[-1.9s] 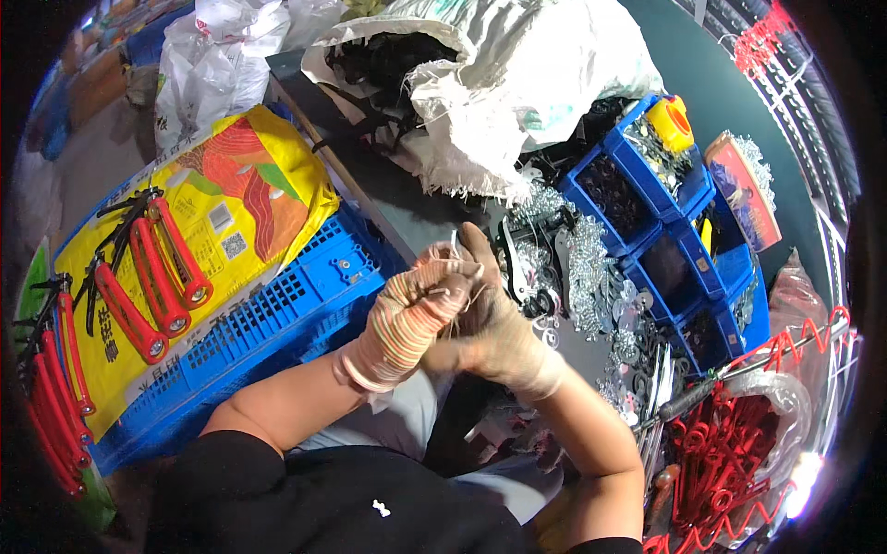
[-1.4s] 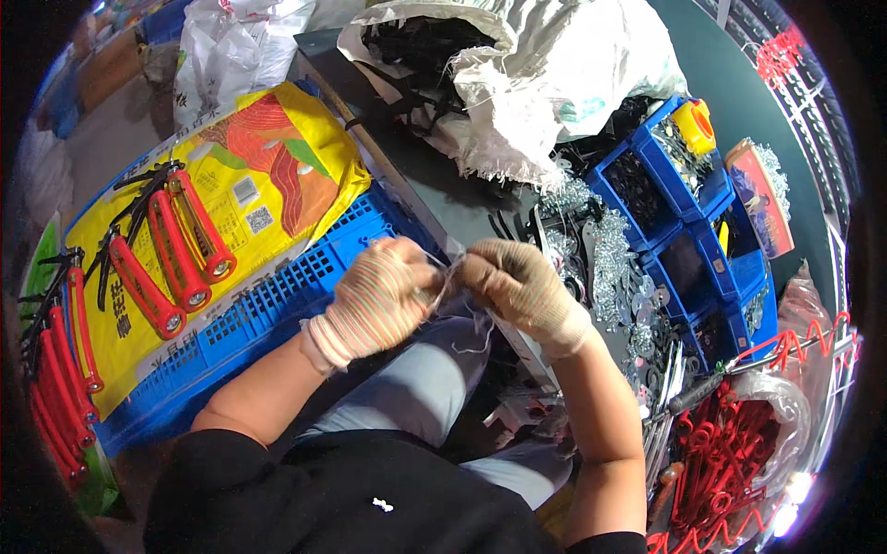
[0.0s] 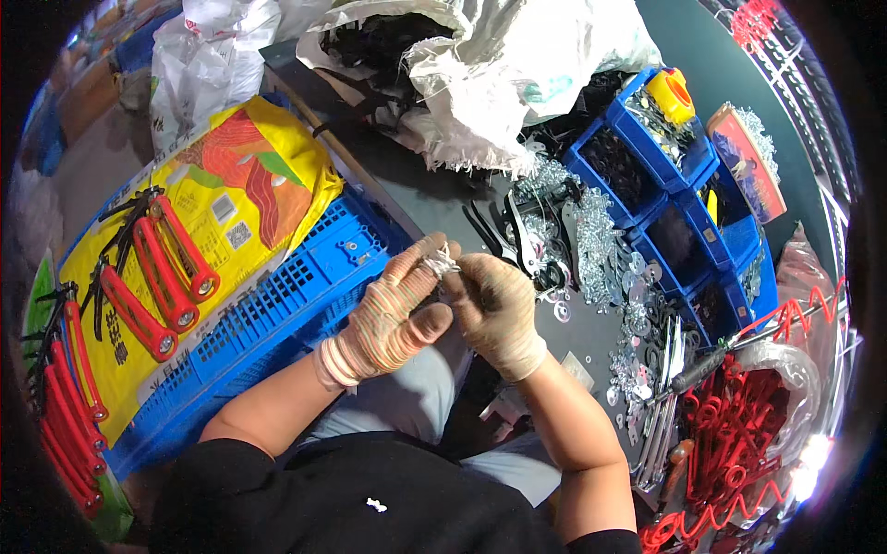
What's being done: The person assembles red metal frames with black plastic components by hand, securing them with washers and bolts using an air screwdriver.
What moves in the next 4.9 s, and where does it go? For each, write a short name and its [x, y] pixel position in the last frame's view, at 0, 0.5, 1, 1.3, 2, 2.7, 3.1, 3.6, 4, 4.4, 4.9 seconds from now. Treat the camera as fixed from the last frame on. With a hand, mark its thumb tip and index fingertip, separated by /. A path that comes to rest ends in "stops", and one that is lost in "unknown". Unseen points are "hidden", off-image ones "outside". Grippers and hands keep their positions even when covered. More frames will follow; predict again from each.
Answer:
white woven sack of black parts: [471, 69] [471, 69] [471, 69] [485, 25] [520, 31] [513, 47] [465, 56] stops
black trigger handle: [509, 240] [509, 240] [509, 240] [509, 240] [509, 240] [509, 240] [534, 279] [552, 197] [552, 311] [588, 297] [600, 321]
small metal spring: hidden hidden hidden hidden hidden hidden hidden hidden hidden [598, 315] [603, 348]
left hand: [454, 321]/[447, 247] [323, 261]/[338, 251] [335, 217]/[340, 180] [420, 114]/[453, 82] outside [515, 27]/[551, 0] [504, 270]/[552, 267] [556, 149]/[565, 139] [567, 298]/[570, 286] [595, 321]/[589, 307] [595, 349]/[596, 336]
right hand: [445, 279]/[452, 273] [481, 244]/[482, 253] [380, 258]/[392, 235] [462, 138]/[514, 89] [568, 104]/[567, 88] [570, 130]/[570, 124] [645, 325]/[646, 309] [635, 341]/[637, 327] [594, 300]/[598, 294] [605, 325]/[600, 318] [616, 355]/[605, 355]

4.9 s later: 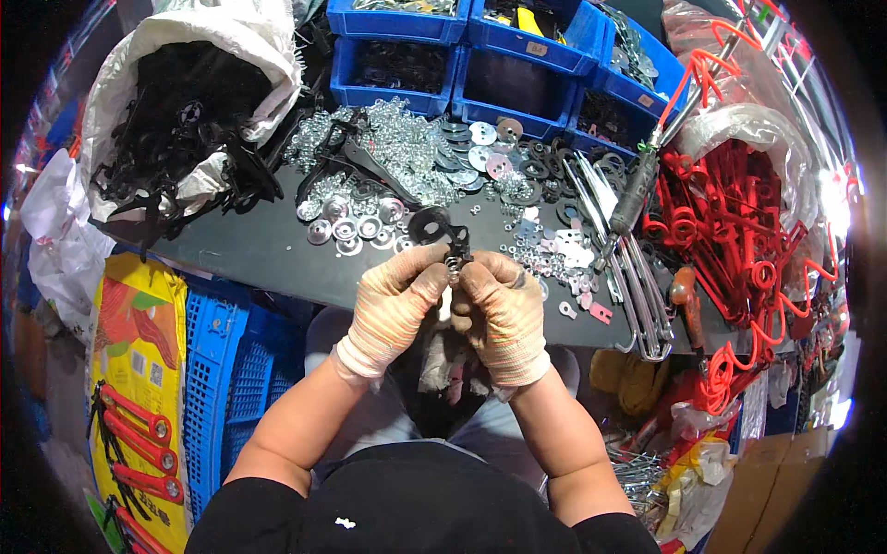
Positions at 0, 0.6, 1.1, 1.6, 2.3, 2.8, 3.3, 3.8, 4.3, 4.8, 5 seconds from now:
black trigger handle: [438, 235] [427, 213] [419, 218] [438, 230] [441, 247] [464, 273] [441, 207] [435, 283] [377, 348] [463, 426] [475, 429]
small metal spring: [455, 266] [451, 227] [443, 243] [468, 274] [463, 284] hidden hidden hidden hidden hidden hidden
flat metal release plate: hidden hidden hidden [492, 264] [475, 313] [499, 261] [468, 214] [464, 279] [418, 341] hidden hidden
hooked steel rod: hidden hidden hidden hidden hidden hidden [640, 298] [545, 312] [487, 357] hidden hidden
left hand: [445, 273]/[449, 253] [439, 227]/[442, 221] [428, 242]/[431, 229] [451, 276]/[451, 255] [452, 297]/[451, 273] [503, 331]/[482, 270] [469, 254]/[461, 210] [471, 321]/[474, 250] [397, 358]/[447, 319] [469, 398]/[514, 361] [496, 407]/[522, 372]
right hand: [467, 267]/[460, 272] [573, 246]/[581, 241] [569, 240]/[570, 234] [488, 276]/[482, 266] [472, 336]/[499, 260] [494, 277]/[508, 228] [643, 268]/[643, 263] [628, 381]/[615, 359] [546, 372]/[533, 353] [569, 305]/[572, 289] [559, 303]/[562, 291]

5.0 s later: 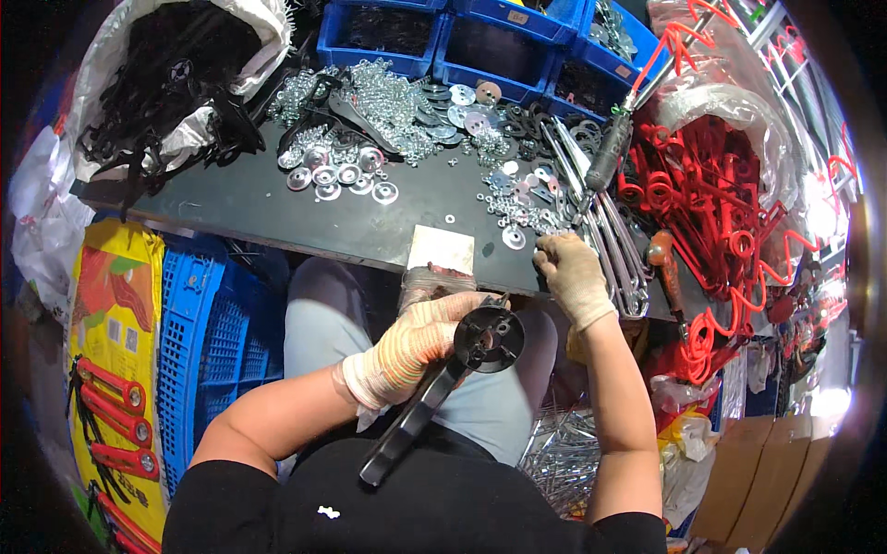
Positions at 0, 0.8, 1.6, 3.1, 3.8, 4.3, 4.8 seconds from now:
black trigger handle: [457, 370] [473, 390] [492, 345] [491, 403] [393, 397] [435, 324] [438, 343]
small silver washer plate: [545, 252] [479, 329] hidden hidden hidden hidden hidden
left hand: [480, 338]/[505, 309] [499, 361]/[508, 326] [527, 327]/[509, 330] [515, 374]/[525, 355] [416, 370]/[426, 415] [410, 323]/[426, 333] [406, 311]/[442, 282]
right hand: [539, 256]/[541, 245] [484, 334]/[516, 323] [524, 285]/[480, 284] [520, 372]/[535, 366] [428, 391]/[436, 383] [372, 461]/[380, 436] [541, 346]/[543, 339]

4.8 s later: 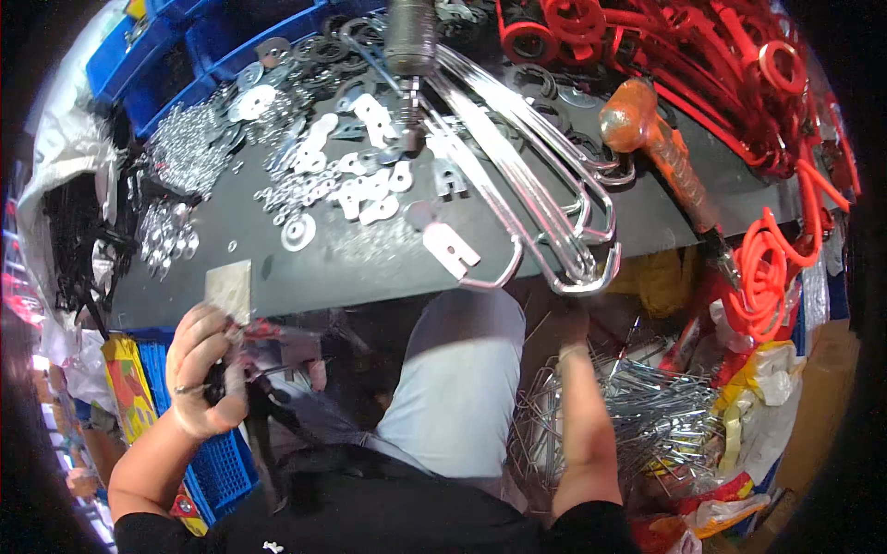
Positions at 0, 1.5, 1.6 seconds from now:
black trigger handle: [247, 409] [219, 418] [219, 418]
left hand: [220, 379]/[217, 347] [218, 384]/[184, 319] [204, 370]/[167, 298]
right hand: [536, 289]/[540, 276] [431, 217]/[442, 214] [414, 182]/[427, 183]

